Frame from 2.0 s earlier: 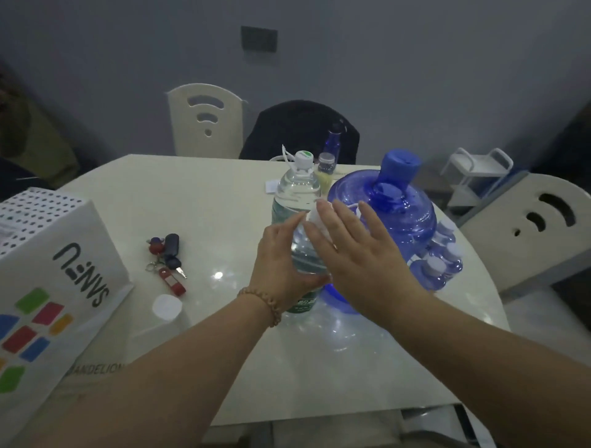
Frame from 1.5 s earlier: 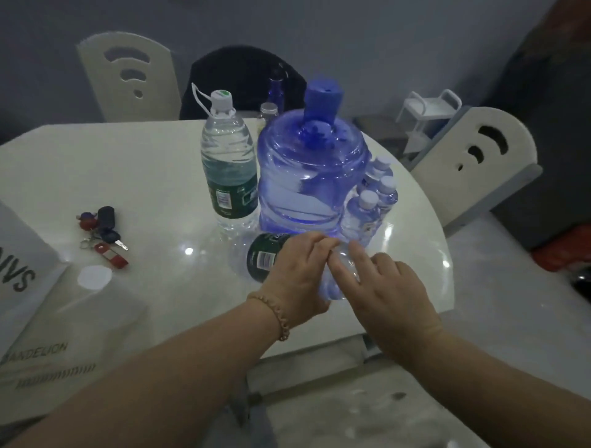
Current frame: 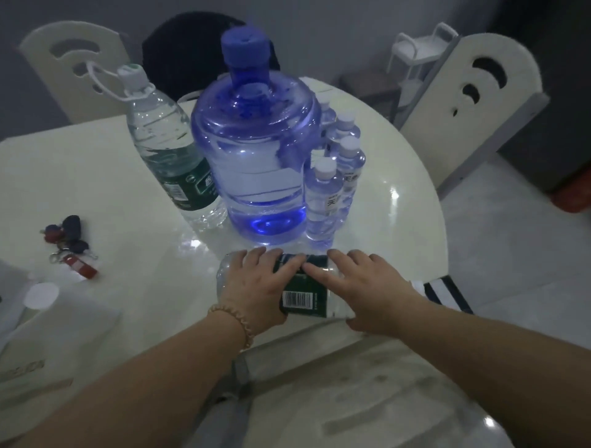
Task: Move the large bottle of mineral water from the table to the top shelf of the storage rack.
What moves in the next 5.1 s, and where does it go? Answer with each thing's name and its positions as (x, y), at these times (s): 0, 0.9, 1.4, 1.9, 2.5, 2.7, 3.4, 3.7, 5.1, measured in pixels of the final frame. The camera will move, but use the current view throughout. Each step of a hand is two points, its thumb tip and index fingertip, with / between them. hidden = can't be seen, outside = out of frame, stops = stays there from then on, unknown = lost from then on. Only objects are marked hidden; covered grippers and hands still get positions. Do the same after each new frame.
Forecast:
large clear water bottle with green label: (312, 286) outside outside outside outside (507, 0) (462, 21) (450, 31) (442, 37)
left hand: (289, 311)/(297, 256) outside outside outside (510, 10)/outside (492, 8)/outside (450, 22)/(469, 9) (434, 33)/(456, 22) (445, 24)/(458, 10)
right hand: (349, 323)/(306, 259) outside outside outside (532, 18)/outside (515, 15)/outside (469, 31)/(470, 18) (453, 37)/(457, 27) (462, 28)/(462, 13)

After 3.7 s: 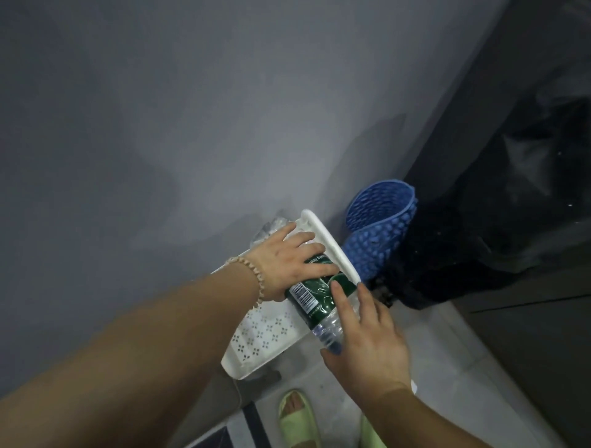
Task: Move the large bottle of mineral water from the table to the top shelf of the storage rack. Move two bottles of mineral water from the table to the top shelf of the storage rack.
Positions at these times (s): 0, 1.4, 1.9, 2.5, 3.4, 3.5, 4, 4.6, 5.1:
large clear water bottle with green label: (321, 296) (306, 280) stops
left hand: (279, 295)/(334, 264) (294, 312)/(327, 263) unknown
right hand: (327, 370)/(339, 294) (346, 359)/(337, 303) unknown

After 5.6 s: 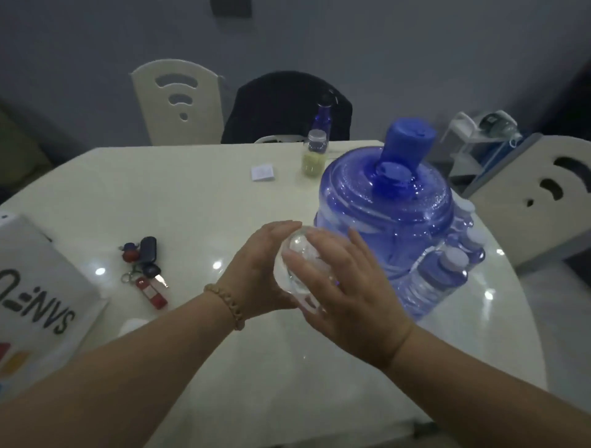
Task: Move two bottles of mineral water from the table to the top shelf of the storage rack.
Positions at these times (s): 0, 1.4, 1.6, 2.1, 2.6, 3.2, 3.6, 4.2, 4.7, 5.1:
large clear water bottle with green label: (303, 268) (338, 341) (337, 341) (377, 368) outside outside outside outside (586, 131) (539, 117)
left hand: (321, 284)/(310, 229) (308, 373)/(343, 308) (319, 364)/(345, 309) (356, 400)/(375, 335) outside outside outside outside (586, 129)/outside (540, 114)/(553, 97)
right hand: (295, 298)/(289, 245) (363, 405)/(360, 321) (367, 399)/(358, 323) (418, 424)/(398, 345) outside outside outside outside outside (560, 120)/(564, 93)

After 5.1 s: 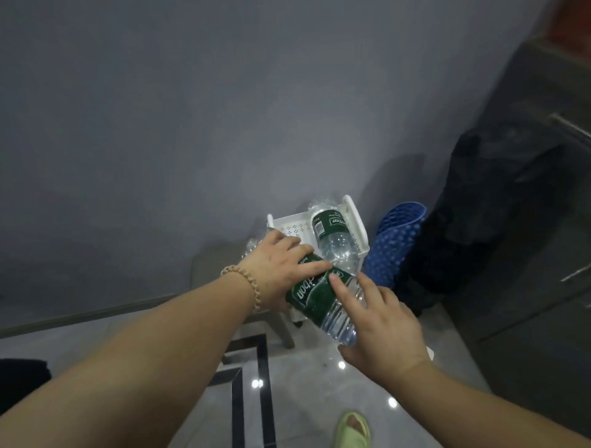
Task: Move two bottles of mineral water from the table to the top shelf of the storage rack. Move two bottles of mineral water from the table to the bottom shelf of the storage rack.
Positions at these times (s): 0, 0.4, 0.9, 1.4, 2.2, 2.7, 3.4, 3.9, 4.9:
large clear water bottle with green label: (323, 296) (301, 244) stops
left hand: (295, 317)/(330, 262) (286, 241)/(319, 218) (280, 234)/(314, 225) (286, 233)/(316, 227) (320, 252)/(324, 211) outside/(103, 437) unknown
right hand: (336, 350)/(336, 271) (296, 269)/(317, 219) (282, 252)/(309, 222) (286, 255)/(308, 225) (336, 275)/(339, 229) outside/(178, 386) unknown

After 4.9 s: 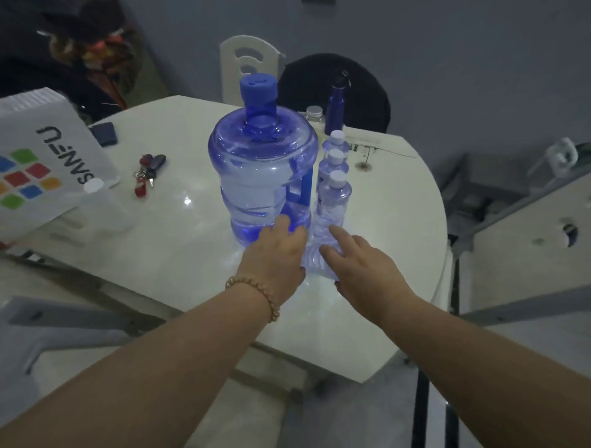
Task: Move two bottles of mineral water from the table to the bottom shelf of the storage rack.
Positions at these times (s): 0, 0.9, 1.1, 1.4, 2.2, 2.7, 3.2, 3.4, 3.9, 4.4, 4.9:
small clear water bottle with white cap: (294, 248) (288, 282) (283, 279) (293, 275) outside outside outside outside outside (571, 206) (567, 203)
small clear water bottle with white cap: (321, 254) (335, 285) (334, 284) (335, 283) outside outside outside outside outside (585, 210) (580, 205)
left hand: (298, 261)/(298, 238) (338, 318)/(316, 289) (323, 318)/(308, 280) (326, 320)/(312, 276) outside outside outside outside outside (576, 222)/(574, 208) (571, 213)/(569, 205)
right hand: (353, 291)/(334, 258) (341, 329)/(340, 296) (343, 328)/(338, 293) (350, 332)/(339, 290) outside outside outside outside outside (578, 225)/(584, 215) (568, 217)/(571, 207)

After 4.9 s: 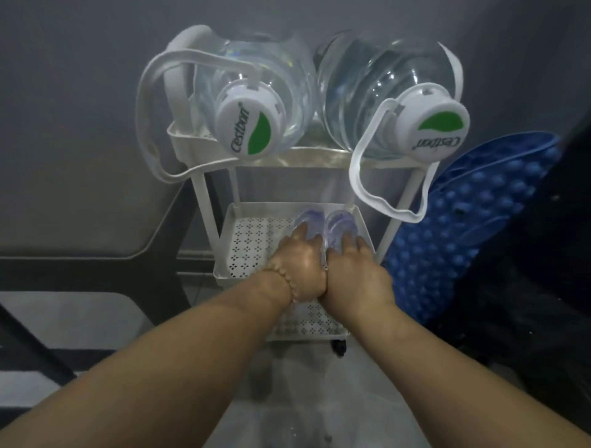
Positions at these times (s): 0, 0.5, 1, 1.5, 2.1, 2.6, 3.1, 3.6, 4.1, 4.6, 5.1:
left hand: (326, 262)/(323, 236) (323, 277)/(328, 237) (335, 275)/(327, 232) (319, 320)/(311, 260) unknown
right hand: (325, 274)/(328, 242) (345, 278)/(337, 240) (337, 280)/(337, 239) (334, 336)/(338, 280) unknown

